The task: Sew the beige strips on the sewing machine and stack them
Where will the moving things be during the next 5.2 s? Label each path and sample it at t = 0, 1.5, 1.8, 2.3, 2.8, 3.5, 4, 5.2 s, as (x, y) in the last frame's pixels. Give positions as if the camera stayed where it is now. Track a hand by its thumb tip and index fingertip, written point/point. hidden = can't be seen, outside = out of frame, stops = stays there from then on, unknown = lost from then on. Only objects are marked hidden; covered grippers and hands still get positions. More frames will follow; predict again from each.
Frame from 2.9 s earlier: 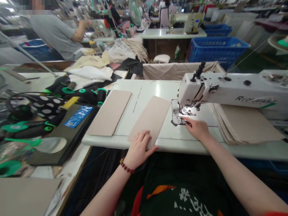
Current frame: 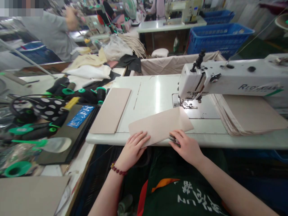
beige fabric strip: (161, 127) (183, 166) (183, 167) (177, 147) (181, 165) (180, 168) (178, 167) (181, 168)
thread snips: (175, 141) (200, 143) (199, 143) (196, 143) (197, 145) (199, 150) (197, 151) (203, 145)
left hand: (146, 147)/(151, 138) (184, 144)/(187, 144) (183, 144)/(185, 145) (181, 149)/(183, 147) (179, 146)/(182, 145) (181, 147)/(184, 147) (182, 146)/(184, 147) (184, 146)/(187, 145)
right hand: (173, 142)/(171, 134) (192, 145)/(192, 148) (191, 147)/(193, 150) (187, 146)/(187, 148) (189, 148)/(188, 150) (190, 151)/(189, 154) (193, 153)/(192, 149) (197, 148)/(197, 147)

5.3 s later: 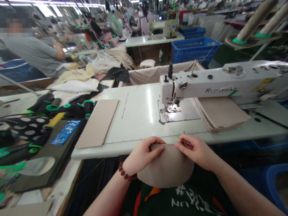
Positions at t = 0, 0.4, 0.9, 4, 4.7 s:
beige fabric strip: (167, 164) (171, 169) (166, 160) (99, 123) (98, 122)
beige fabric strip: (222, 111) (222, 111) (222, 111) hidden (215, 113)
thread snips: (186, 143) (201, 135) (197, 136) hidden (234, 143)
left hand: (162, 148)/(165, 146) (151, 143)/(152, 143) (146, 143)/(146, 141) (113, 117)/(105, 110) (177, 161)/(185, 154)
right hand: (178, 145)/(181, 149) (191, 138)/(196, 145) (187, 138)/(189, 143) unknown

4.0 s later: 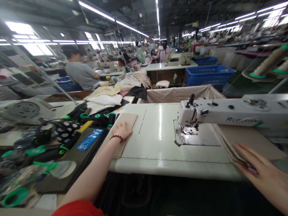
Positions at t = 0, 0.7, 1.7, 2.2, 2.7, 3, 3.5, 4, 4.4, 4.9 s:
beige fabric strip: hidden (247, 142) (173, 173) (178, 164) (177, 160) (177, 160) (176, 159) (178, 158) (175, 152) (173, 142)
thread snips: hidden (272, 185) (187, 141) (187, 141) (187, 141) (187, 141) (187, 140) (191, 142) stops
left hand: (133, 130)/(126, 123) (200, 193)/(209, 186) (172, 158)/(175, 149) (177, 149)/(180, 137) stops

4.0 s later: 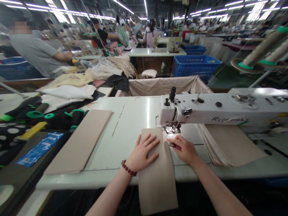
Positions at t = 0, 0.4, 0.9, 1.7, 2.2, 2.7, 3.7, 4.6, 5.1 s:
beige fabric strip: (157, 167) (154, 158) (154, 145) (154, 128) (153, 118) (152, 112) (145, 116) (123, 160) (141, 177)
thread snips: (173, 145) (171, 145) (171, 145) (171, 145) (172, 145) (172, 144) (172, 145) (174, 146) (182, 168)
right hand: (174, 145)/(168, 139) (174, 146)/(167, 139) (174, 146)/(167, 138) (175, 146)/(167, 138) (175, 146)/(167, 138) (175, 146)/(168, 139) (174, 146)/(168, 140) (175, 146)/(168, 140) (182, 170)/(177, 160)

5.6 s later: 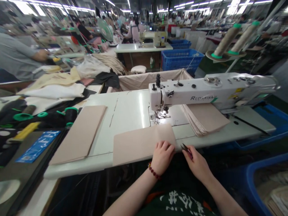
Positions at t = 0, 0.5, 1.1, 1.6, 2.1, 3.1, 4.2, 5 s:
beige fabric strip: (144, 144) (145, 143) (142, 148) (81, 132) stops
beige fabric strip: (207, 116) (207, 116) (207, 116) (207, 116) (206, 114) (157, 164) (151, 148) (152, 147)
thread snips: (187, 151) (180, 151) (183, 146) (175, 145) (205, 131) (165, 140) (159, 125) (159, 124)
left hand: (176, 152)/(175, 148) (175, 152)/(176, 152) (138, 141)/(134, 137) (74, 127)/(69, 129) (78, 127)/(67, 125) (153, 151)/(154, 139) (153, 136)/(153, 123) (153, 135)/(154, 122)
right hand: (185, 152)/(186, 151) (181, 154)/(181, 156) (180, 148)/(180, 143) (177, 146)/(173, 137) (204, 133)/(204, 121) (162, 142)/(157, 139) (162, 127)/(157, 119) (162, 126)/(156, 119)

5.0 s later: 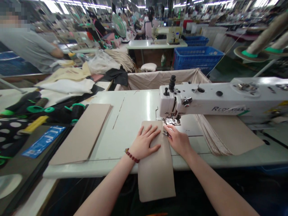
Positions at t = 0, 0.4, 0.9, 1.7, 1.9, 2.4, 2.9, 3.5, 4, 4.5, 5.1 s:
beige fabric strip: (156, 158) (155, 158) (155, 148) (154, 129) (154, 125) (153, 117) (152, 111) hidden hidden (151, 107) (141, 128)

